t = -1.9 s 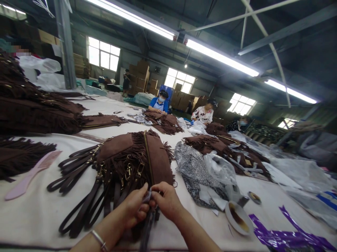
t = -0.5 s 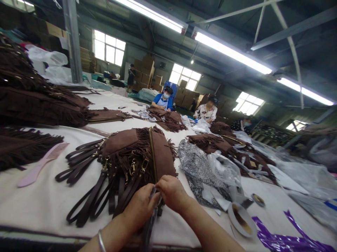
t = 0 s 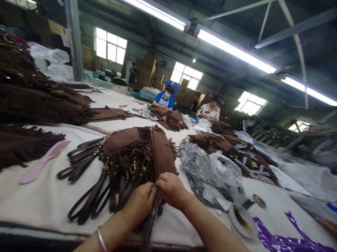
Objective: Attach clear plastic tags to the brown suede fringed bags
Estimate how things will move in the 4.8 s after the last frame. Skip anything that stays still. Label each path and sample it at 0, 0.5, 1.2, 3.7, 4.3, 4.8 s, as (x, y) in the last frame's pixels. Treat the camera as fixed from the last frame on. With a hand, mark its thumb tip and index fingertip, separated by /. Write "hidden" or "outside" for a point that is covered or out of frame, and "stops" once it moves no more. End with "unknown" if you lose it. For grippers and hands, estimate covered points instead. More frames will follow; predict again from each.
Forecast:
brown suede fringed bag: (163, 153) (163, 155) (163, 154) (170, 158) (163, 155) (162, 156)
clear plastic tag: (154, 189) (157, 190) (157, 189) (163, 186) (155, 189) (153, 190)
left hand: (157, 189)/(157, 195) (156, 188)/(155, 198) (161, 186)/(154, 198) (166, 188)/(162, 196) (155, 194)/(155, 199) (152, 195)/(152, 189)
right hand: (158, 188)/(159, 189) (160, 190)/(159, 191) (159, 189)/(161, 192) (245, 203)/(246, 208) (158, 188)/(158, 194) (155, 188)/(157, 194)

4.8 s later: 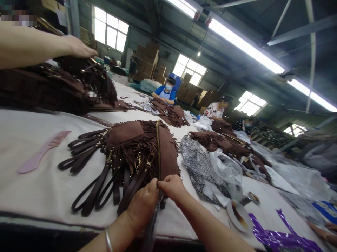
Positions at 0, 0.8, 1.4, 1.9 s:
brown suede fringed bag: (166, 152) (171, 156) (171, 160) (170, 159)
clear plastic tag: (157, 185) (162, 193) (162, 194) (163, 196)
left hand: (156, 190)/(156, 184) (164, 188)/(162, 198) (165, 192)/(161, 204) (163, 196)/(160, 208)
right hand: (159, 184)/(162, 189) (166, 197)/(167, 193) (168, 198)/(165, 207) (163, 194)/(163, 207)

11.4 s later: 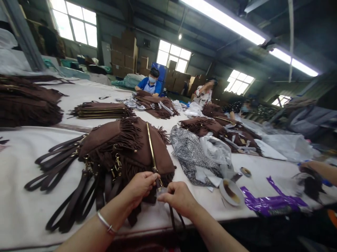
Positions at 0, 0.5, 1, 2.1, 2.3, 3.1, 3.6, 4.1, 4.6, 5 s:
brown suede fringed bag: (153, 153) (153, 152) (154, 151) (153, 151) (151, 149) (150, 146) stops
clear plastic tag: (162, 194) (157, 201) (159, 199) (156, 187) (153, 179) (146, 175) (144, 177) (143, 175) (146, 175) (146, 173)
left hand: (160, 174)/(160, 179) (158, 173)/(158, 179) (159, 173)/(156, 181) (157, 172)/(156, 178) (154, 171)/(154, 179) (145, 183)/(148, 181) (147, 183)/(140, 170) (136, 184)/(135, 190) (141, 181)/(140, 188) (142, 186)/(142, 187)
right hand: (160, 198)/(167, 200) (158, 197)/(163, 198) (160, 191)/(164, 197) (160, 181)/(159, 184) (158, 173)/(157, 174) (153, 166)/(153, 170) (151, 164)/(152, 169) stops

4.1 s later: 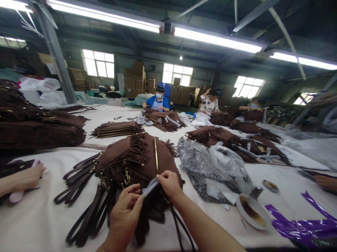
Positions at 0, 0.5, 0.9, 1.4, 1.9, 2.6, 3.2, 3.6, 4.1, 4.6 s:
brown suede fringed bag: (157, 160) (158, 160) (158, 159) (160, 157) (166, 159) (165, 160) stops
clear plastic tag: (150, 187) (153, 187) (153, 185) (157, 177) (163, 183) (163, 184) (160, 181) (159, 182) (160, 182) (158, 185)
left hand: (143, 196)/(142, 203) (148, 194)/(147, 201) (148, 197)/(148, 199) (156, 180)/(154, 181) (168, 185)/(163, 187) (169, 184)/(161, 190) (162, 176)/(158, 187) (162, 182)/(160, 190) (162, 185)/(162, 190) (163, 181)/(159, 191)
right hand: (159, 175)/(161, 181) (159, 176)/(161, 181) (159, 174)/(160, 180) (162, 183)/(163, 173) (175, 191)/(170, 180) (170, 183)/(169, 187) (163, 183)/(163, 184) (163, 183)/(160, 184) (162, 183)/(162, 185) (165, 188)/(161, 186)

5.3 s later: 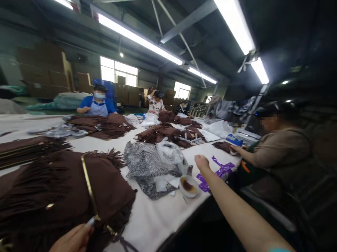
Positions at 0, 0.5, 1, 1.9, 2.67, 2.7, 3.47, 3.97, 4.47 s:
brown suede fringed bag: (95, 190) hidden hidden (86, 191) (91, 193) (92, 193) (89, 195) (83, 198) (80, 198)
clear plastic tag: (92, 221) hidden hidden (88, 230) (90, 233) (89, 234) (82, 237) (81, 237) (77, 241)
right hand: (194, 154)/(194, 155) (189, 159)/(190, 160) (182, 173)/(183, 177) (88, 229)/(91, 234) (94, 238)/(99, 225) (94, 237)/(99, 225) (97, 235)/(100, 228) (87, 235)/(86, 251) (80, 237)/outside

